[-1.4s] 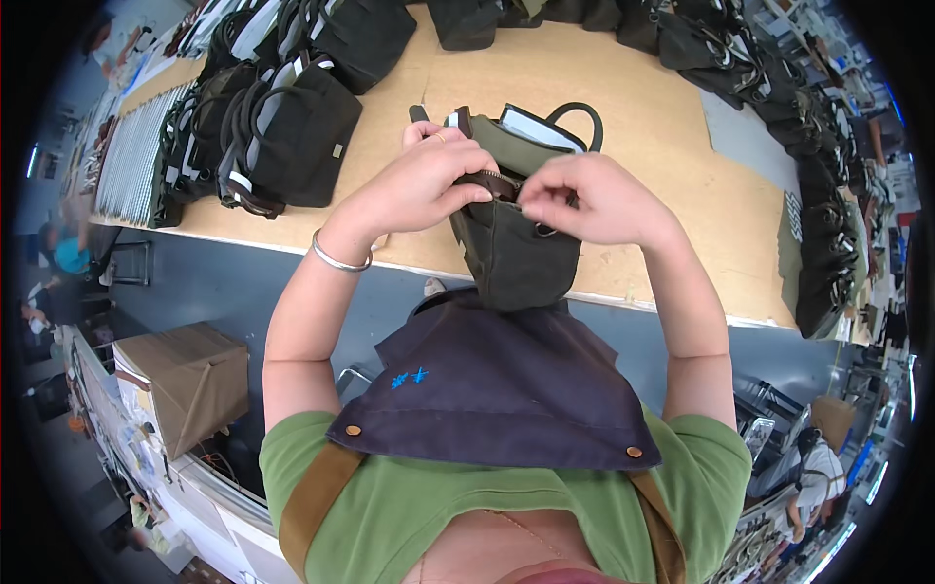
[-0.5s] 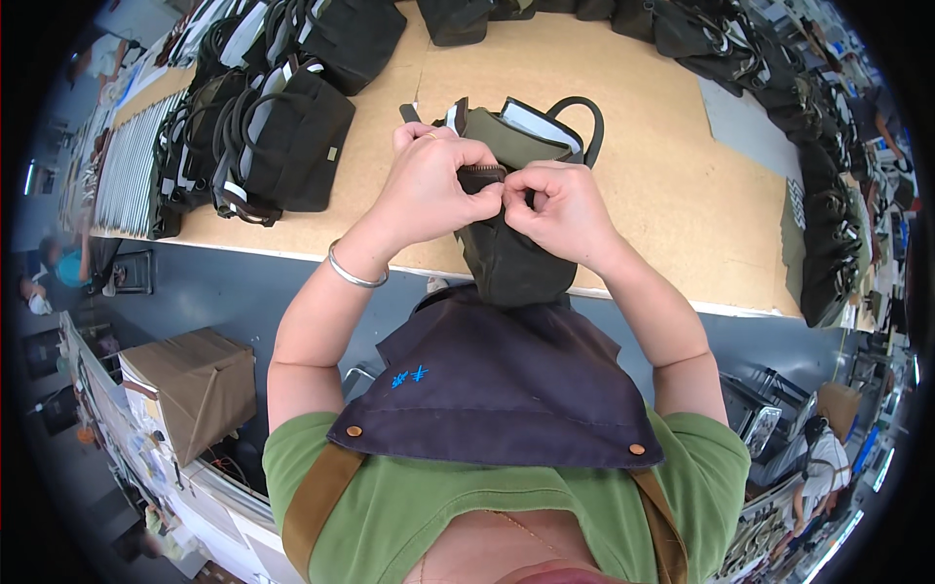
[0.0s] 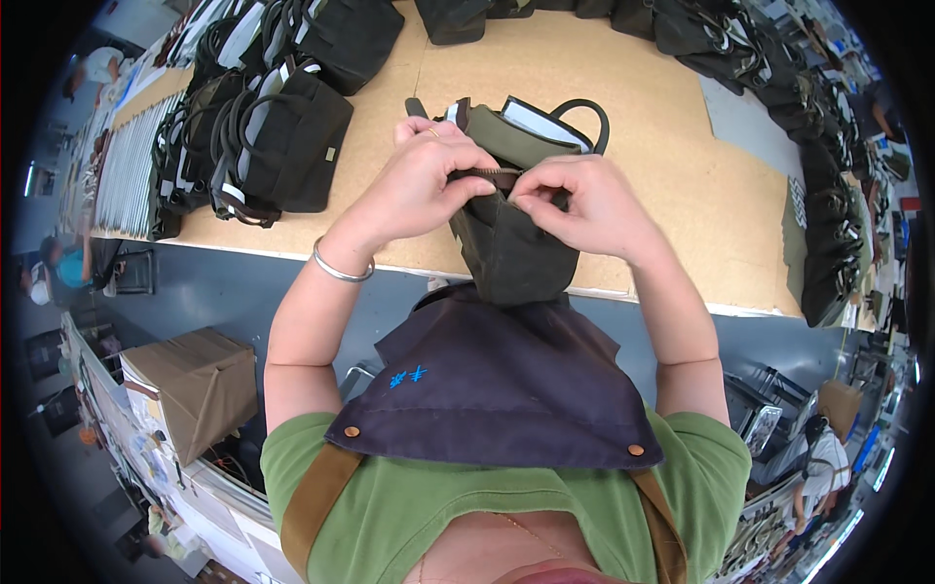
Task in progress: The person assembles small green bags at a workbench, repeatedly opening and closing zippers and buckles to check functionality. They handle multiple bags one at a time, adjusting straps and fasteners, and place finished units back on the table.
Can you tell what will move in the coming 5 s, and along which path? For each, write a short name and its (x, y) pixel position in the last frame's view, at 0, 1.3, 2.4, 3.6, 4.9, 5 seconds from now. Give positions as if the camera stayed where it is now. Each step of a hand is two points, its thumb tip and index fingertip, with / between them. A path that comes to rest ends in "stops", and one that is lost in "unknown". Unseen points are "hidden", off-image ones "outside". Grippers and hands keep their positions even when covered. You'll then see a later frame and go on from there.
dark green handbag with olive lining: (517, 215) (517, 205) (484, 182) (500, 180) (496, 209) (495, 209)
left hand: (483, 194)/(488, 178) (503, 233)/(512, 224) (473, 169)/(477, 147) (552, 261)/(530, 251) (501, 220)/(487, 210) (501, 220)/(487, 211)
right hand: (531, 206)/(526, 198) (546, 230)/(534, 220) (521, 173)/(513, 176) (510, 169)/(505, 163) (546, 179)/(518, 192) (549, 180)/(519, 192)

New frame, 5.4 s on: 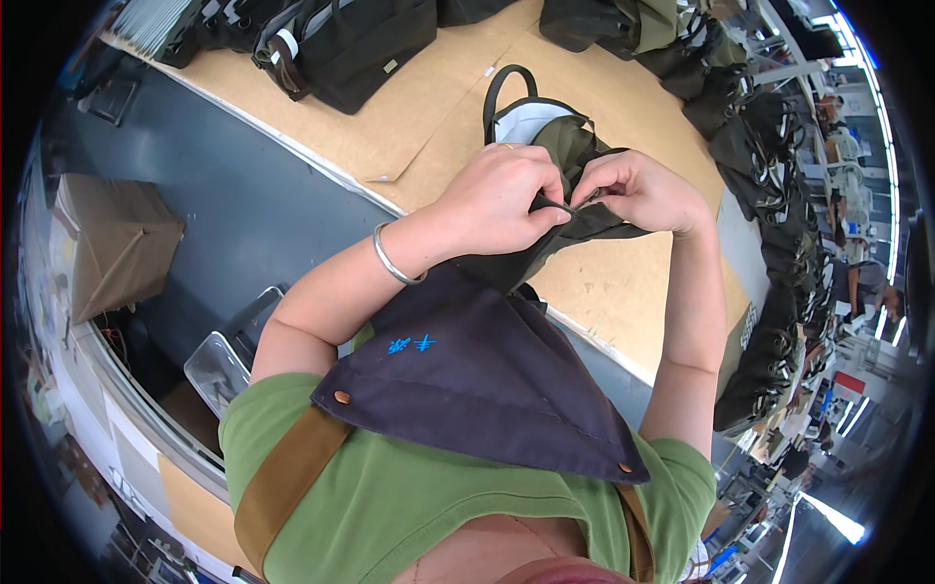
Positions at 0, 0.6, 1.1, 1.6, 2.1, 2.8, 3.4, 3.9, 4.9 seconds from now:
dark green handbag with olive lining: (544, 201) (545, 199) (547, 195) (547, 193) (542, 194) (543, 186) (546, 177) stops
left hand: (559, 217)/(547, 203) (559, 214)/(548, 203) (563, 213)/(549, 202) (563, 210)/(547, 198) (556, 217)/(557, 195) (563, 207)/(557, 182) (578, 197)/(565, 191) (574, 196)/(561, 193) (575, 211)/(566, 198)
right hand: (600, 210)/(573, 204) (600, 205)/(577, 203) (603, 208)/(580, 206) (592, 213)/(583, 206) (584, 218)/(579, 208) (596, 182)/(577, 178) (595, 182)/(590, 179) (598, 184)/(589, 180) (588, 191)/(588, 183)

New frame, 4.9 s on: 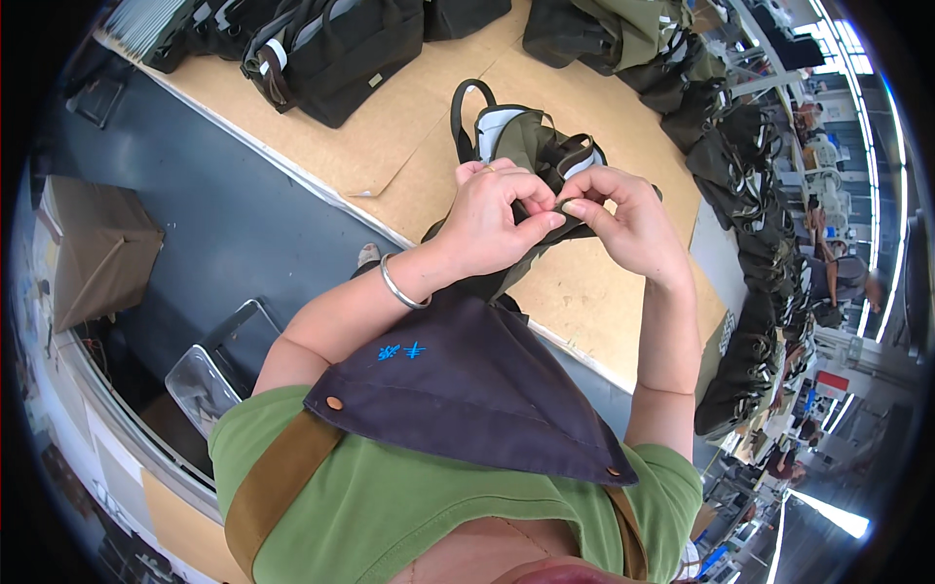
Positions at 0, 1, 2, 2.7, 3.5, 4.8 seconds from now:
dark green handbag with olive lining: (526, 194) (525, 193) (527, 196) (545, 232) stops
left hand: (555, 226)/(547, 214) (520, 243)/(508, 225) (486, 254)/(496, 247) (541, 216)/(546, 192) (535, 216)/(537, 189) (553, 202)/(545, 193)
right hand: (569, 207)/(568, 199) (599, 253)/(598, 243) (529, 247)/(530, 245) (574, 224)/(567, 216) (563, 233)/(560, 228) (564, 223)/(561, 216)

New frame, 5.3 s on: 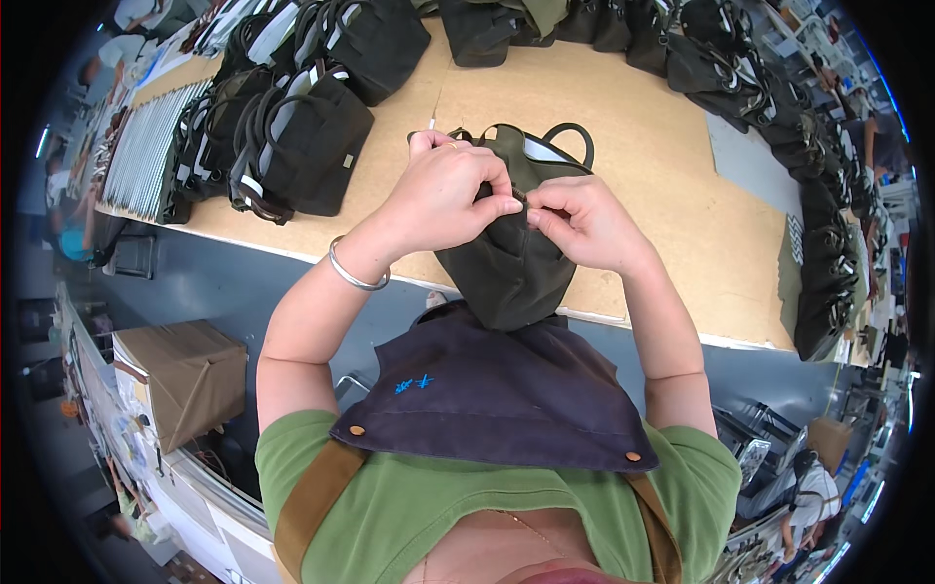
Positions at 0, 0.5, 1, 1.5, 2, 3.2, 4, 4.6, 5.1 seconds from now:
left hand: (511, 209)/(493, 201) (495, 202)/(500, 195) (488, 211)/(494, 208) (488, 209)/(495, 206) (499, 219)/(502, 214) (557, 213)/(555, 206) (560, 213)/(553, 211) (536, 207)/(545, 197) (536, 205)/(541, 205)
right hand: (533, 218)/(532, 217) (519, 235)/(523, 225) (511, 245)/(517, 233) (523, 233)/(518, 230) (527, 238)/(526, 234) (576, 215)/(569, 209) (578, 213)/(575, 208) (550, 219)/(552, 213) (539, 228)/(548, 226)

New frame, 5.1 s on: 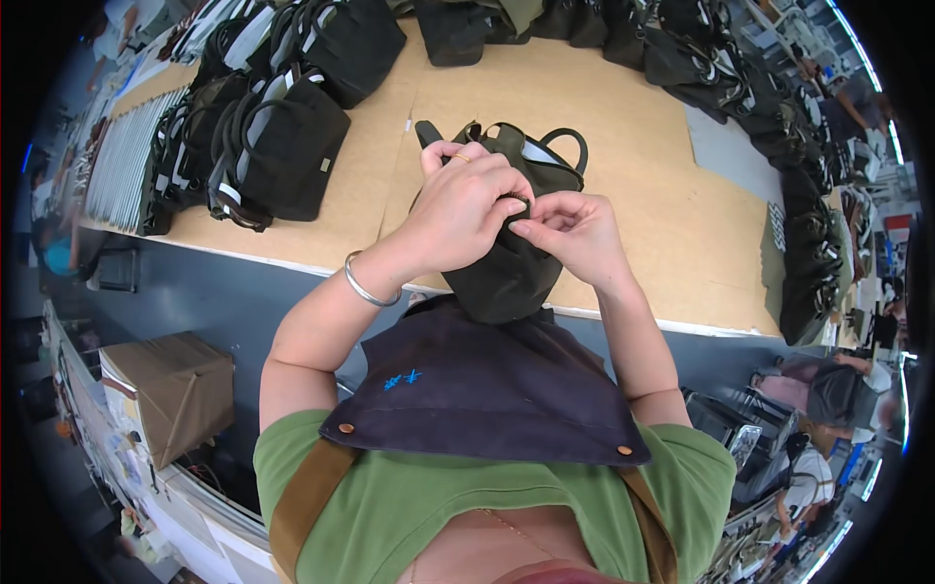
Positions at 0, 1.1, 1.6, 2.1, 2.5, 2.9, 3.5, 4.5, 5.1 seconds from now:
dark green handbag with olive lining: (508, 231) (508, 233) (487, 239) (474, 247) (468, 250) (470, 248) (477, 244) (496, 251) (495, 249)
left hand: (514, 203)/(518, 202) (496, 230)/(497, 227) (475, 246)/(478, 230) (456, 238)/(459, 226) (451, 224)/(455, 215) (453, 220)/(453, 215) (458, 225)/(458, 209) (505, 241)/(501, 226) (504, 228)/(495, 222)
right hand: (518, 225)/(527, 223) (559, 251)/(547, 216) (530, 236)/(518, 225) (498, 216)/(496, 218) (495, 209)/(482, 208) (499, 215)/(487, 214) (515, 214)/(507, 212) (531, 225)/(528, 228) (533, 223)/(531, 220)

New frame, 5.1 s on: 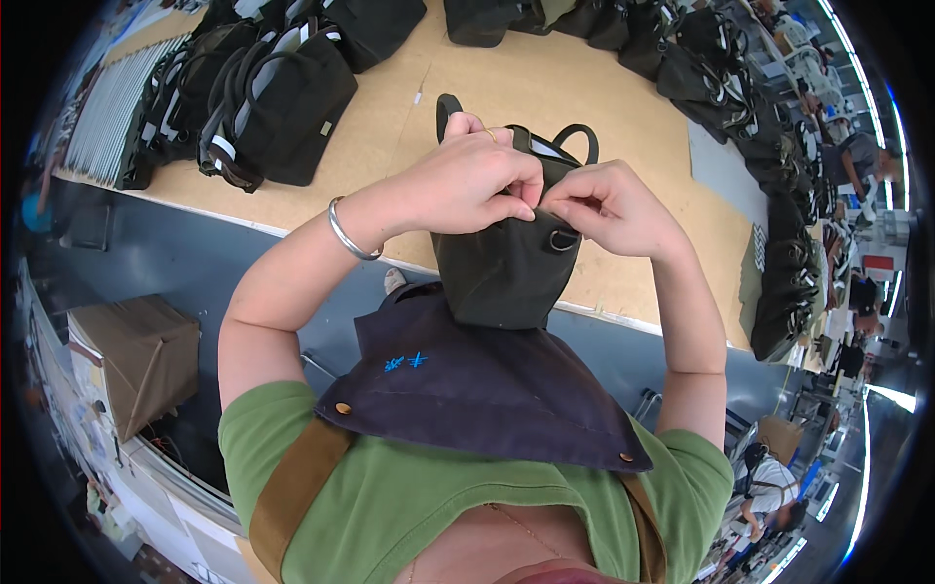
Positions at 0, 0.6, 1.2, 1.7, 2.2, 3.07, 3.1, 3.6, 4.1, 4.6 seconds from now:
dark green handbag with olive lining: (508, 237) (511, 241) (525, 186) (512, 187) (736, 260) (778, 232) (771, 228) (769, 218) stops
left hand: (526, 216)/(518, 209) (532, 225)/(518, 221) (497, 262)/(497, 247) (537, 270)/(541, 207) (480, 242)/(479, 233) (474, 224)/(472, 195) (472, 225)/(470, 196) (475, 240)/(471, 212) (553, 163)/(559, 135) (657, 99)/(670, 95)
right hand: (556, 215)/(553, 213) (552, 227)/(551, 227) (543, 270)/(545, 261) (538, 174)/(563, 142) (753, 259)/(766, 246) (792, 243)/(798, 232) (785, 241)/(790, 230) (729, 130)/(743, 127) (721, 123)/(723, 118) (708, 121)/(724, 130)

